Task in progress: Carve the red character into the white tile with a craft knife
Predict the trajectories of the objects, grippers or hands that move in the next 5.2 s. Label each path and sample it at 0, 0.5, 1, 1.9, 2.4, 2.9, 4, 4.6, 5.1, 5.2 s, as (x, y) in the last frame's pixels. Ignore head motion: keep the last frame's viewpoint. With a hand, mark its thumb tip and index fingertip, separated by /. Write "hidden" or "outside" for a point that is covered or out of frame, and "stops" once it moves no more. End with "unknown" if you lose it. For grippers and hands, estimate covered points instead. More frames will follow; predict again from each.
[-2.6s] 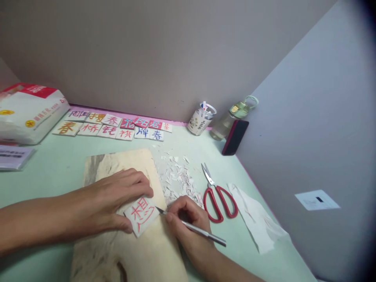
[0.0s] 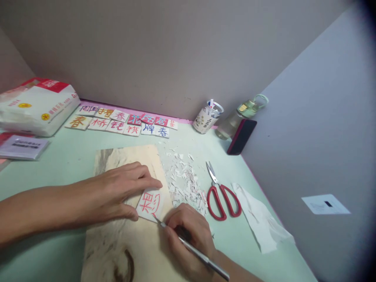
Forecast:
white tile with red character 想: (150, 204) (148, 204) (149, 205) (150, 205) (150, 205) (150, 198) (151, 196) (147, 192) (150, 201) (151, 203)
silver craft knife: (191, 248) (189, 248) (189, 245) (188, 237) (184, 232) (190, 222) (183, 222) (187, 211) (190, 202) (189, 207)
left hand: (137, 210)/(161, 191) (137, 216)/(160, 193) (137, 215)/(157, 191) (138, 216)/(157, 192) (139, 216)/(158, 191) (146, 204)/(162, 185) (150, 200)/(156, 184) (148, 194)/(149, 177) unknown
right hand: (168, 227)/(170, 238) (170, 227)/(169, 238) (170, 224)/(169, 231) (172, 221)/(170, 220) (171, 215)/(165, 213) (182, 227)/(177, 211) (180, 224)/(168, 218) (190, 215)/(180, 208) (194, 207)/(184, 194) (191, 211)/(181, 198)

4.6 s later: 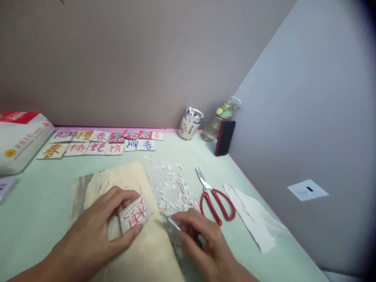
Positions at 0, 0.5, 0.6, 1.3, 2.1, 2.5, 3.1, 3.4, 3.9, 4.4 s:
white tile with red character 想: (135, 215) (139, 224) (140, 227) (139, 225) (139, 226) (139, 225) (139, 225) (136, 225) (135, 223) (135, 222)
silver craft knife: (177, 228) (180, 216) (179, 223) (164, 235) (166, 232) (165, 229) (162, 225) (159, 228) (156, 229) (154, 228)
right hand: (180, 232)/(170, 226) (184, 222)/(173, 209) (181, 227)/(170, 215) (175, 244)/(159, 238) (176, 241)/(160, 231) (176, 240)/(160, 229) (178, 237)/(162, 227) (175, 234)/(160, 228) (172, 235)/(156, 229) (168, 232)/(155, 228)

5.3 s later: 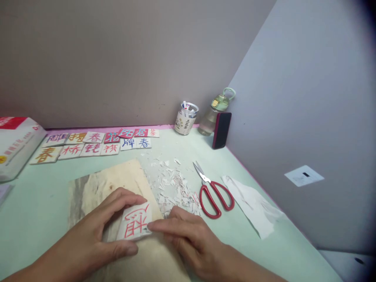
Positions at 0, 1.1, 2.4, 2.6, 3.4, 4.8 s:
silver craft knife: (152, 230) (161, 227) (166, 227) (166, 226) (163, 224) (165, 222)
left hand: (130, 235)/(140, 203) (141, 232)/(146, 206) (140, 232)/(146, 207) (141, 231)/(146, 207) (142, 232)/(139, 207) (138, 232)/(140, 208)
right hand: (169, 234)/(146, 228) (175, 230)/(162, 226) (174, 228)/(164, 230) (175, 228)/(165, 229) (176, 234)/(167, 236) (169, 227)/(157, 221)

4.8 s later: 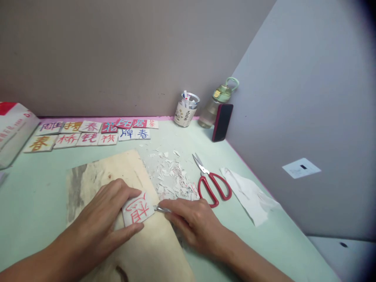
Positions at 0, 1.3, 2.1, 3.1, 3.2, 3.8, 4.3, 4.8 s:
white tile with red character 想: (138, 209) (138, 209) (138, 212) (143, 225) (143, 224) (141, 211) stops
silver craft knife: (164, 210) (161, 210) (169, 207) (166, 200) (166, 203) (173, 200) (176, 203) (164, 216)
left hand: (137, 219)/(139, 196) (139, 215)/(139, 197) (137, 217)/(141, 202) (142, 229)/(150, 214) (142, 228)/(147, 213) (140, 219)/(144, 200) (141, 216)/(142, 193) (142, 216)/(145, 196)
right hand: (168, 215)/(156, 209) (166, 218)/(157, 213) (165, 205)/(162, 205) (163, 233)/(161, 241) (162, 249)/(159, 258) (177, 207)/(173, 198) (187, 207)/(173, 203) (179, 219)/(166, 217)

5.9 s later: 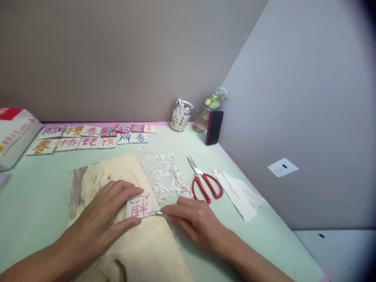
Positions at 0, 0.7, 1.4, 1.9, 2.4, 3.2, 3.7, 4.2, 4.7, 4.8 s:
right hand: (171, 214)/(160, 213) (169, 213)/(157, 212) (172, 209)/(160, 209) (171, 211)/(159, 210) (173, 207)/(163, 208) (175, 205)/(165, 210) (176, 204)/(173, 214) (169, 213)/(165, 214) (174, 206)/(166, 211) (175, 204)/(167, 210)

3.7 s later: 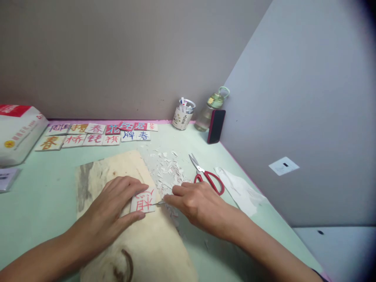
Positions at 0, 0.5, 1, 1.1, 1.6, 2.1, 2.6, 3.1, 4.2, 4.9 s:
silver craft knife: (162, 203) (161, 206) (162, 205) (162, 205) (162, 207) (161, 205) (162, 207) (162, 210) (160, 217) (181, 224)
left hand: (143, 209)/(148, 191) (144, 209)/(148, 191) (144, 209)/(148, 191) (144, 209)/(149, 191) (145, 210)/(149, 190) (146, 208)/(149, 190) (146, 209)/(150, 190) (146, 210)/(148, 190) (146, 212)/(142, 197) (146, 211)/(143, 199)
right hand: (179, 200)/(176, 209) (173, 208)/(169, 209) (177, 201)/(170, 206) (178, 199)/(171, 206) (178, 209)/(171, 213) (177, 206)/(172, 211) (177, 208)/(171, 212) (176, 215)/(175, 222) (167, 223)/(170, 231) (165, 209)/(166, 225)

